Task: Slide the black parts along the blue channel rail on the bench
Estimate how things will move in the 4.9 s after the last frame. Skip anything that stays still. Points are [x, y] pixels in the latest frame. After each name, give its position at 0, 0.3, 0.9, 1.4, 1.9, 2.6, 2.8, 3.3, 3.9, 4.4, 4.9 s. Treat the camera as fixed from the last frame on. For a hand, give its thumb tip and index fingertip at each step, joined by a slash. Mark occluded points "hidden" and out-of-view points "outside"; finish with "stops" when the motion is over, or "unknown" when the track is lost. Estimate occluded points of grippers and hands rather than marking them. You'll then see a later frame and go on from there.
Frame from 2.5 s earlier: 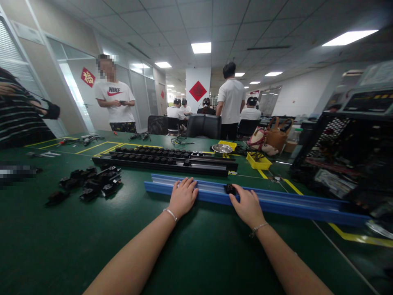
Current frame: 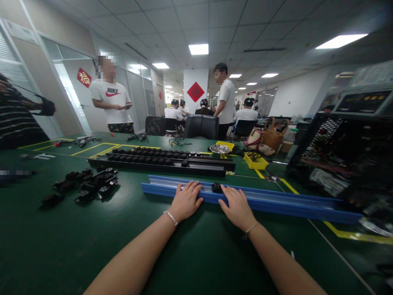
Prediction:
small black plastic slider part: [217, 188] [214, 188] [212, 187] [208, 186] [205, 186] [205, 185] [204, 185] [202, 185] [197, 184] [193, 184] [192, 184]
left hand: [202, 199]/[203, 187] [202, 199]/[204, 186] [204, 204]/[209, 186] [205, 205]/[210, 186] [206, 206]/[212, 187] [206, 204]/[211, 187] [205, 204]/[210, 187] [208, 203]/[209, 186] [207, 199]/[203, 184] [205, 195]/[200, 184] [202, 194]/[199, 184]
right hand: [221, 199]/[221, 187] [219, 201]/[219, 191] [216, 203]/[215, 192] [214, 204]/[212, 191] [213, 205]/[210, 191] [223, 200]/[222, 192] stops

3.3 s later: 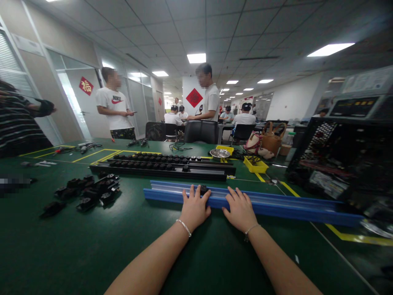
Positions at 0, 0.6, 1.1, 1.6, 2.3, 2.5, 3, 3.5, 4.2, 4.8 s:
small black plastic slider part: [204, 190] [199, 189] [195, 189] [194, 188] [193, 188] [192, 188] [190, 188] [186, 188] [183, 187] [179, 186]
left hand: [210, 207]/[211, 191] [210, 204]/[205, 188] [207, 200]/[202, 189] [205, 199]/[200, 188] [203, 197]/[199, 188] [203, 197]/[199, 188] [200, 196]/[197, 187] [195, 194]/[192, 186] [191, 192]/[189, 186] [187, 191]/[186, 186]

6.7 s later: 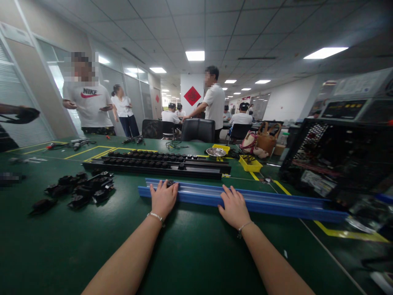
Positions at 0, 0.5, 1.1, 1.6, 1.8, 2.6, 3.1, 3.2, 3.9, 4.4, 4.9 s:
small black plastic slider part: [170, 184] [170, 184] [170, 184] [170, 184] [170, 184] [167, 183] [167, 183] [167, 183] [163, 182] [158, 181] [153, 181]
left hand: [177, 187]/[178, 184] [177, 187]/[177, 185] [177, 187]/[177, 184] [177, 187]/[177, 184] [177, 187]/[177, 184] [174, 187]/[175, 184] [173, 187]/[175, 184] [173, 187]/[175, 184] [168, 186]/[170, 183] [163, 184]/[165, 183] [159, 183]/[161, 182]

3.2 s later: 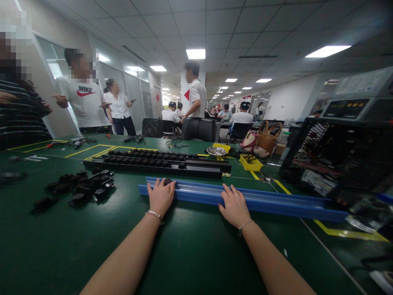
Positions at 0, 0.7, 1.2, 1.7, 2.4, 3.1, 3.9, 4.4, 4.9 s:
small black plastic slider part: [168, 182] [163, 181] [159, 180] [153, 180] [149, 179] [148, 179] [145, 179] [142, 179] [136, 179]
left hand: [174, 185]/[175, 183] [169, 185]/[170, 182] [164, 183]/[166, 182] [160, 182]/[162, 180] [155, 180]/[156, 180] [153, 179]/[155, 179] [151, 178]/[151, 182] [148, 178]/[149, 183] [142, 177]/[145, 182]

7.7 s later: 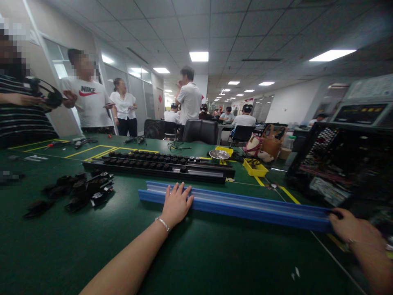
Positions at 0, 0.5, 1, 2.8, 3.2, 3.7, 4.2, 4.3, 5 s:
small black plastic slider part: [336, 214] [330, 212] [328, 211] [305, 206] [309, 208] [302, 208] [296, 206] [294, 207] [286, 205]
right hand: [329, 212]/[334, 210] [329, 212]/[328, 211] [331, 214]/[326, 210] [307, 205]/[303, 202] [305, 205]/[308, 204] [297, 205]/[301, 204] [291, 204]/[296, 202] [289, 204]/[293, 202] [281, 203]/[285, 202]

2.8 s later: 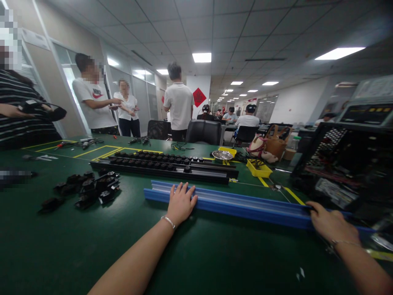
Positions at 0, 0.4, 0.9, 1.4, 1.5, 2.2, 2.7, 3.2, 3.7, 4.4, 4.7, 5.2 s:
small black plastic slider part: [310, 206] [314, 209] [307, 208] [300, 207] [299, 207] [291, 206] [283, 204] [281, 204] [274, 203] [266, 202] [261, 201] [257, 201]
right hand: [312, 205]/[308, 203] [310, 206]/[313, 205] [301, 205]/[306, 204] [296, 205]/[300, 203] [293, 204]/[298, 202] [286, 204]/[289, 202] [278, 203]/[281, 200] [276, 203]/[279, 200] [270, 202]/[273, 199] [263, 201]/[265, 199] [258, 200]/[260, 199] [254, 200]/[257, 199]

